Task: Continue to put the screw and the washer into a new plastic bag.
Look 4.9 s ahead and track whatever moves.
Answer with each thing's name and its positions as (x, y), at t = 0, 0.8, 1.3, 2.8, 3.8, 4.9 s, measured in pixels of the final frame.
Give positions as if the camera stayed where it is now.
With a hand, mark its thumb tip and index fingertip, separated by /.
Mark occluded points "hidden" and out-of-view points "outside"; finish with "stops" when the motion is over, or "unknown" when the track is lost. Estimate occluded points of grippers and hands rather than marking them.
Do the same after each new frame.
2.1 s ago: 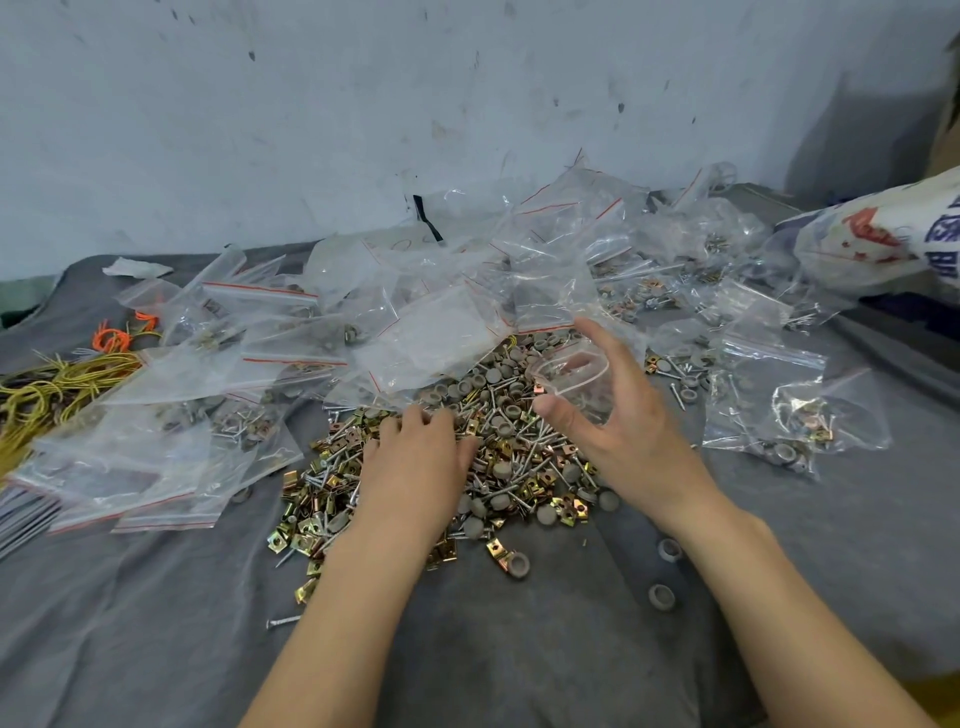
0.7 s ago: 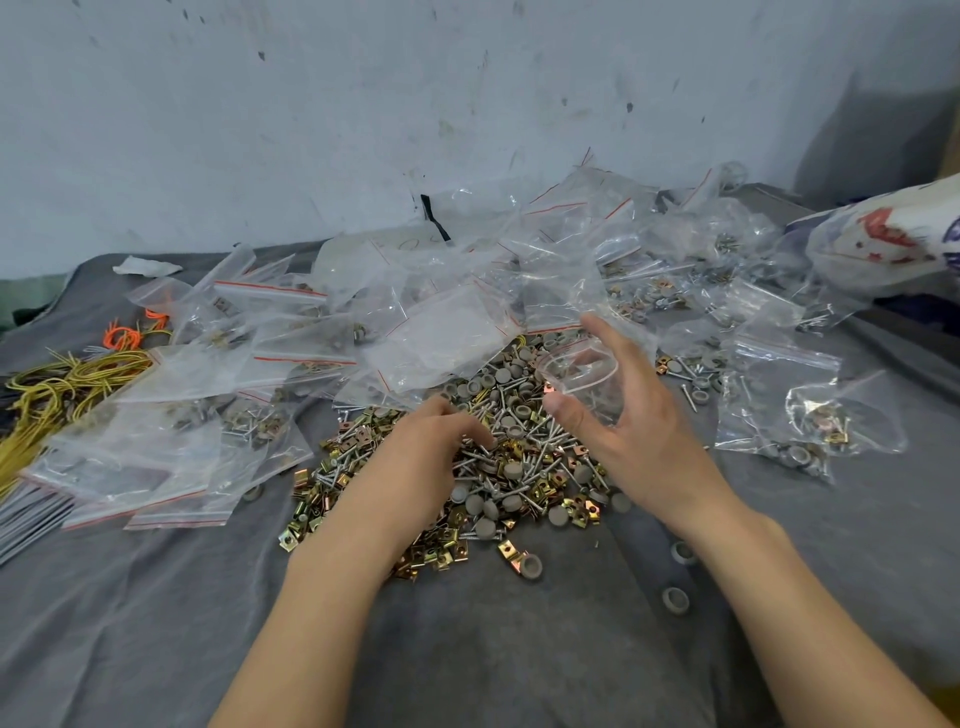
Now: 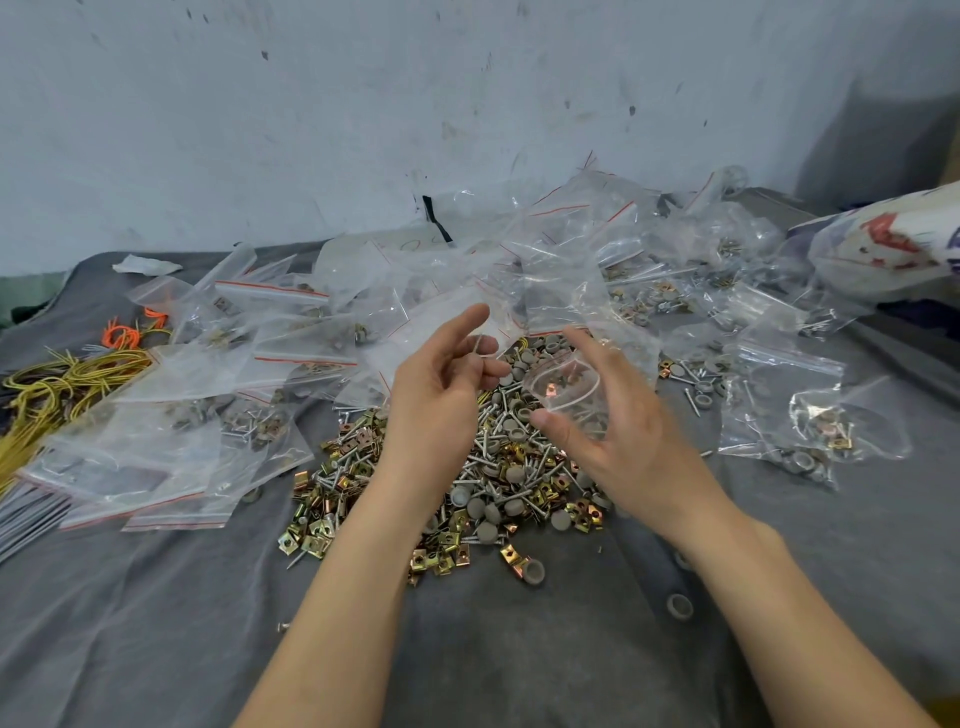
small clear zip bag with red stripe: (573, 393) (587, 388) (603, 377) (588, 387) (593, 379) (590, 378)
left hand: (471, 357)/(486, 307) (576, 353)/(584, 339) (511, 440)/(501, 422) (553, 351)/(573, 345) (494, 452)/(484, 437) (506, 461)/(499, 454)
right hand: (536, 409)/(561, 327) (550, 409)/(576, 323) (572, 382)/(604, 302) (553, 400)/(579, 318) (565, 385)/(595, 308) (561, 388)/(590, 310)

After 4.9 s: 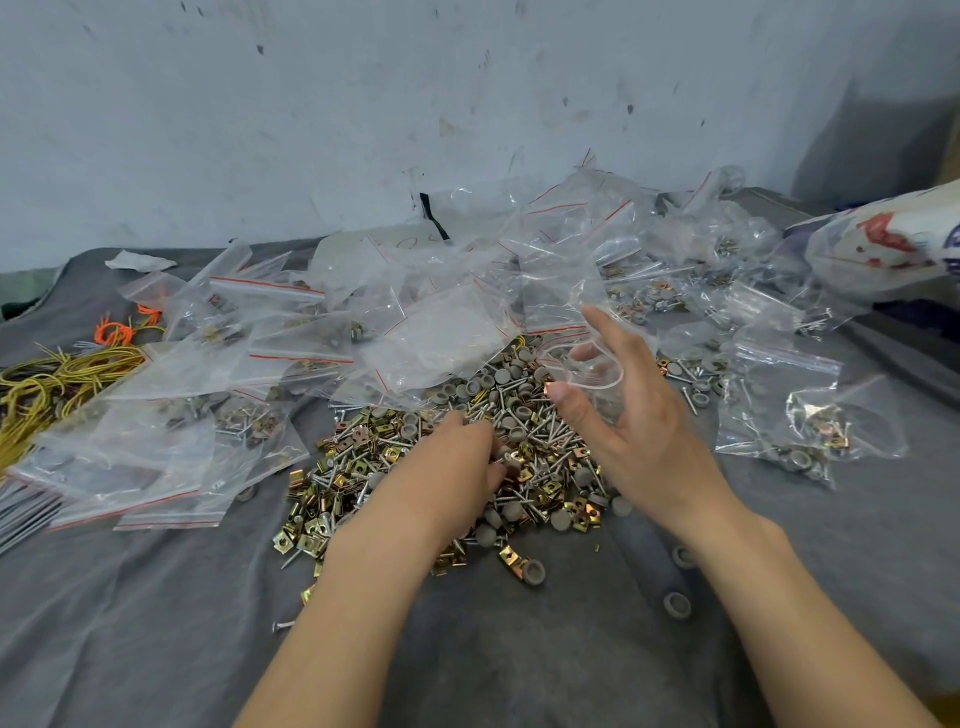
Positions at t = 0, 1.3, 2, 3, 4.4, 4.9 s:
left hand: (503, 460)/(497, 452) (492, 358)/(505, 356) (503, 366)/(518, 351) (467, 459)/(476, 461) (465, 447)/(478, 446) (484, 460)/(454, 489)

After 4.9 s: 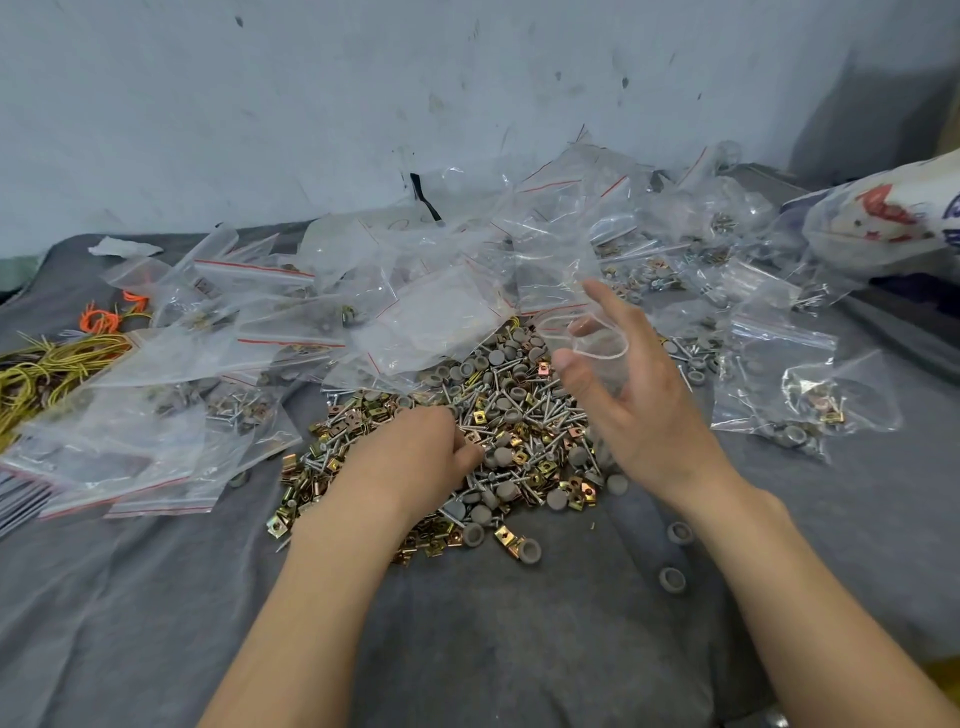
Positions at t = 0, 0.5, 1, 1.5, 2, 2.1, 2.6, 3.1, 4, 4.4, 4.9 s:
small clear zip bag with red stripe: (591, 351) (601, 369) (604, 371) (592, 355) (594, 355) (592, 372) (585, 381) (583, 381) (586, 366) (592, 361) (596, 376)
left hand: (478, 441)/(449, 470) (499, 371)/(491, 392) (471, 298)/(485, 283) (559, 301)/(576, 293) (501, 357)/(505, 357) (503, 433)/(488, 424) (487, 456)/(489, 448) (456, 420)/(484, 431) (539, 302)/(564, 291) (481, 351)/(489, 335) (468, 426)/(471, 413)
right hand: (564, 350)/(585, 277) (603, 314)/(622, 256) (593, 317)/(612, 259) (556, 345)/(579, 276) (571, 337)/(592, 268) (578, 332)/(599, 266) (576, 327)/(598, 263) (576, 329)/(596, 263) (549, 352)/(571, 280) (561, 343)/(583, 273) (594, 317)/(617, 255)

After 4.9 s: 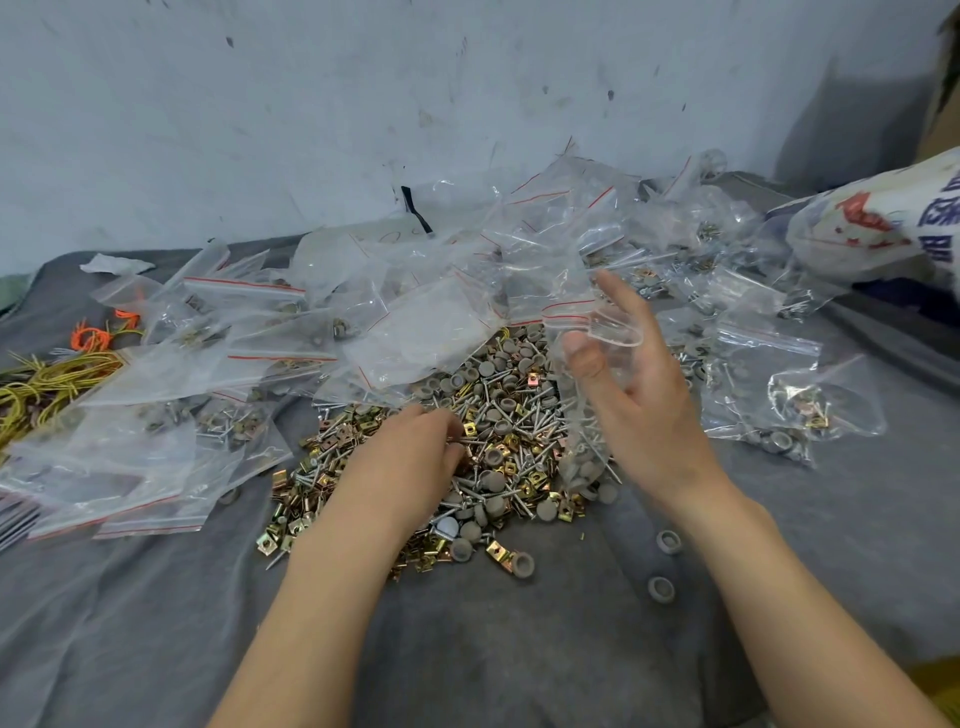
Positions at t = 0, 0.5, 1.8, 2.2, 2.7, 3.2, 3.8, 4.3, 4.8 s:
small clear zip bag with red stripe: (581, 387) (589, 389) (571, 375) (581, 390) (584, 388) (584, 389) (575, 374) (575, 368) (581, 364)
left hand: (458, 438)/(461, 425) (431, 418)/(445, 412) (506, 292)/(516, 271) (482, 433)/(495, 432) (514, 462)/(506, 443) (472, 371)/(483, 386) (548, 318)/(559, 313) (488, 340)/(488, 314) (520, 447)/(525, 421)
right hand: (576, 331)/(598, 269) (582, 332)/(604, 269) (538, 361)/(560, 289) (574, 337)/(594, 270) (583, 328)/(603, 264) (575, 337)/(598, 269) (537, 368)/(564, 291) (547, 354)/(571, 280) (559, 345)/(585, 273)

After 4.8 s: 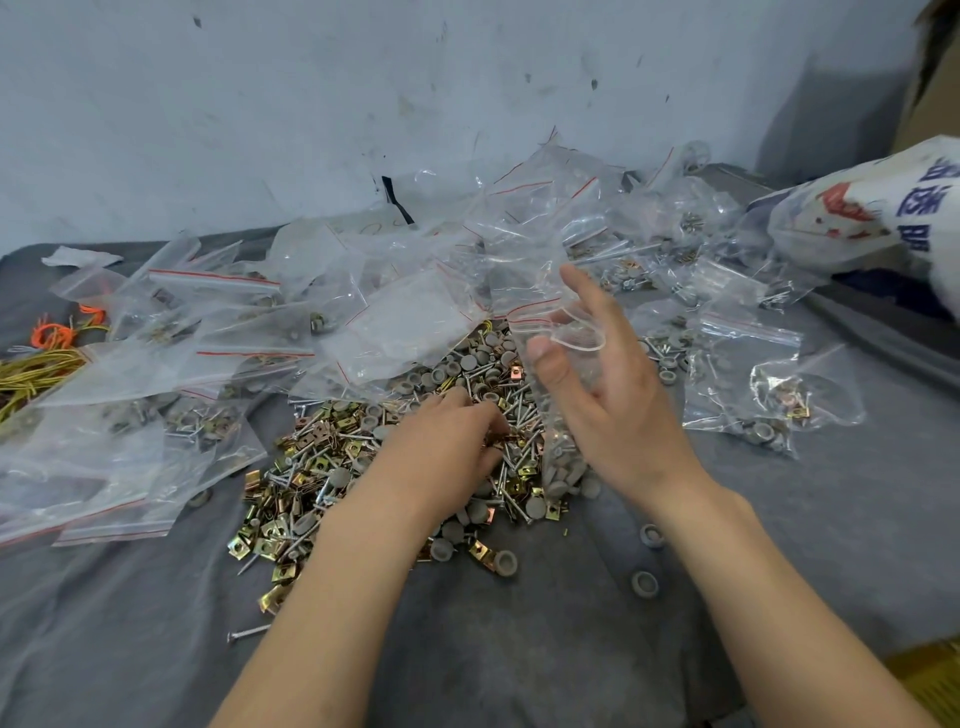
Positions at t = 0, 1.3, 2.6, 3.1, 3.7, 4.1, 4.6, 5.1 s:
left hand: (503, 442)/(508, 416) (424, 419)/(455, 393) (486, 477)/(499, 453) (457, 459)/(459, 444) (455, 325)/(483, 317) (524, 295)/(541, 275) (434, 413)/(441, 400) (419, 418)/(429, 414)
right hand: (540, 337)/(566, 262) (540, 336)/(566, 261) (545, 338)/(568, 263) (547, 338)/(570, 261) (535, 344)/(561, 264) (519, 357)/(546, 276) (527, 351)/(554, 264) (533, 348)/(559, 265)

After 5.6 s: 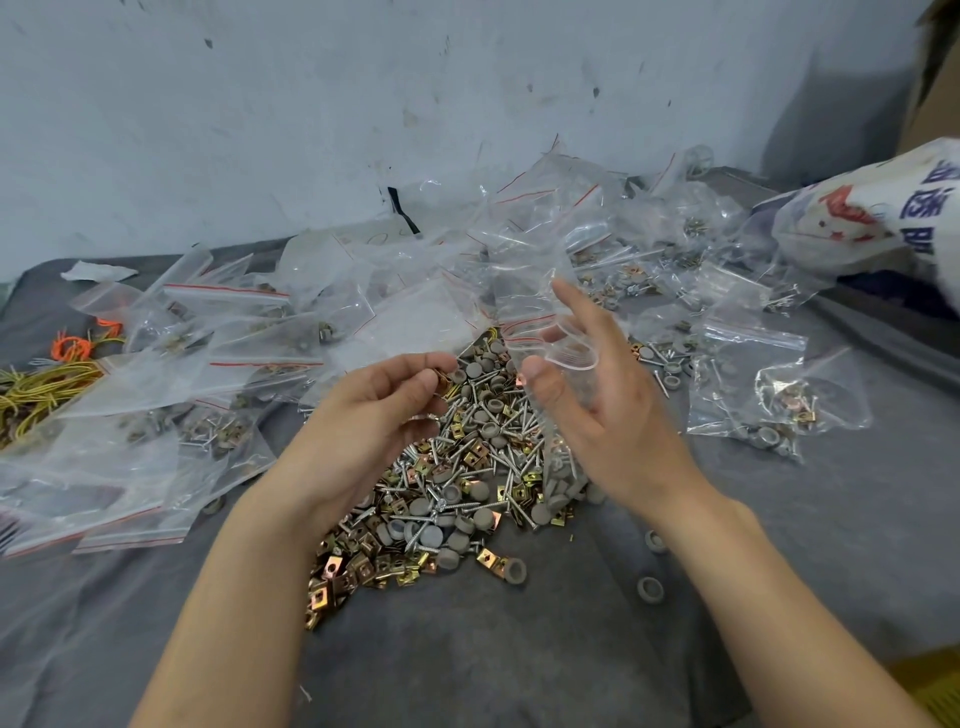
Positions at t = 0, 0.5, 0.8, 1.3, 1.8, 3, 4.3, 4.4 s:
left hand: (436, 381)/(460, 366) (423, 379)/(443, 373) (427, 378)/(445, 371) (438, 416)/(451, 405) (457, 424)/(450, 419) (475, 383)/(483, 386) (465, 321)/(466, 317) (482, 302)/(491, 295)

